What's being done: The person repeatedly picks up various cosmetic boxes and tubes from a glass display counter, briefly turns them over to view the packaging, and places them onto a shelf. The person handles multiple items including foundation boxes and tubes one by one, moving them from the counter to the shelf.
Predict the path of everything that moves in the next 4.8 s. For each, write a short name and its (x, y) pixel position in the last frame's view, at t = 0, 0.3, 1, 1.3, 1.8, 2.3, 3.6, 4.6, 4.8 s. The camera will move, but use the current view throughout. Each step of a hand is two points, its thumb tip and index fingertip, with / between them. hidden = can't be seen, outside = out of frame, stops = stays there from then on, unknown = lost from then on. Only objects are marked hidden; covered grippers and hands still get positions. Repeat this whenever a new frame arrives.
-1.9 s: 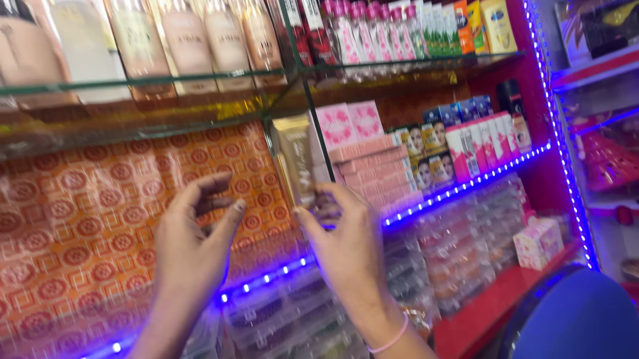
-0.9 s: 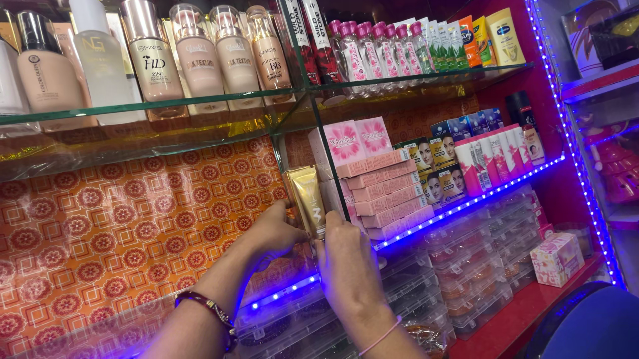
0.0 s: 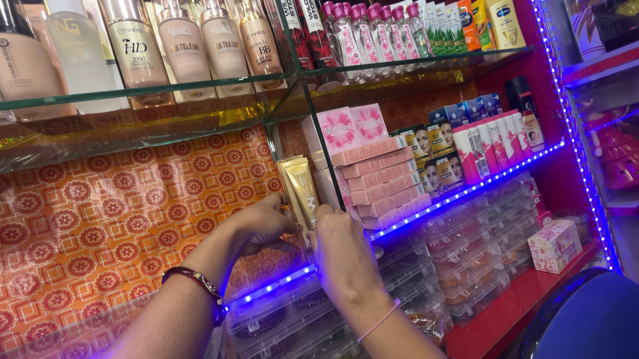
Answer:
gold cosmetic tube: (304, 191) (304, 191) (296, 190) (268, 224) hidden hidden hidden hidden hidden
left hand: (301, 229)/(301, 202) (301, 231)/(304, 203) (270, 225)/(256, 191) (199, 271)/(185, 213) unknown
right hand: (312, 233)/(321, 229) (310, 236)/(322, 228) (294, 236)/(297, 210) (210, 273)/(206, 233) unknown

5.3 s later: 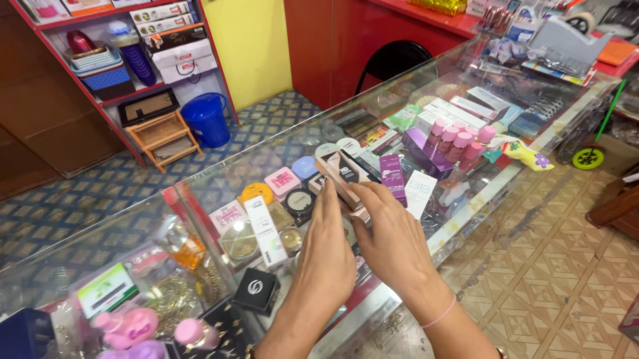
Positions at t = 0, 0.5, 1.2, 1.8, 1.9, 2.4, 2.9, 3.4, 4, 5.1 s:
pink and black HD foundation box: (338, 177) (345, 172) (343, 167) (371, 151) (383, 156) (510, 257) hidden hidden hidden hidden
left hand: (336, 237)/(323, 183) (343, 220)/(330, 177) (347, 191)/(330, 168) (371, 194)/(352, 157) (379, 202)/(363, 159) (463, 315)/(464, 237) unknown
right hand: (357, 219)/(353, 184) (356, 201)/(364, 172) (356, 192)/(365, 166) (387, 210)/(404, 160) (400, 221)/(417, 170) outside/(580, 322) unknown

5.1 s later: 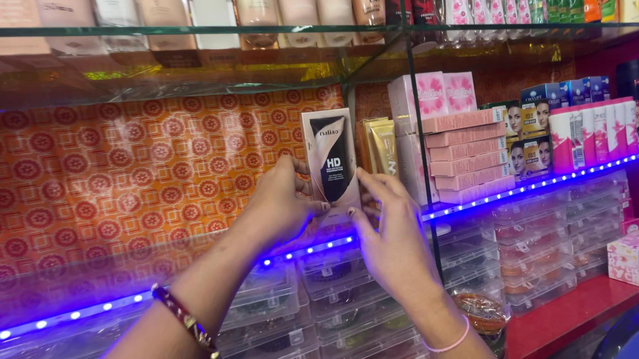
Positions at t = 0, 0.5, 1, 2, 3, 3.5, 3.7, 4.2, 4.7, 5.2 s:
pink and black HD foundation box: (332, 165) (343, 171) (348, 169) (351, 167) hidden hidden hidden hidden hidden hidden
left hand: (323, 209)/(304, 176) (340, 210)/(311, 178) (344, 208)/(315, 174) (329, 215)/(303, 185) unknown
right hand: (353, 212)/(357, 171) (366, 209)/(358, 192) (367, 211)/(359, 196) (348, 213)/(338, 191) unknown

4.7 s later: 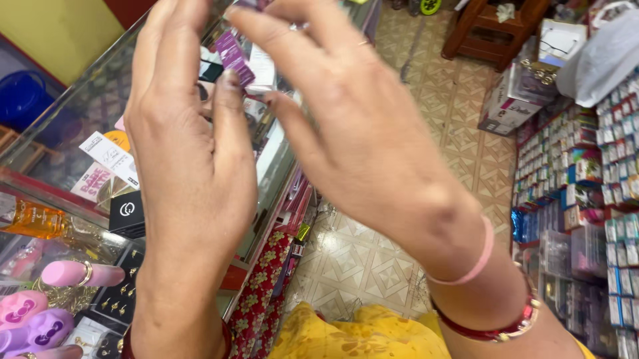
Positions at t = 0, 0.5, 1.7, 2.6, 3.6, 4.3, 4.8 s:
pink and black HD foundation box: (204, 95) (204, 95) (181, 95) (210, 42) hidden hidden hidden
left hand: (219, 97)/(211, 18) (193, 97)/(148, 53) (199, 136)/(164, 113) (235, 107)/(164, 44) unknown
right hand: (284, 99)/(249, 25) (201, 93)/(171, 58) (211, 114)/(200, 86) (260, 136)/outside unknown

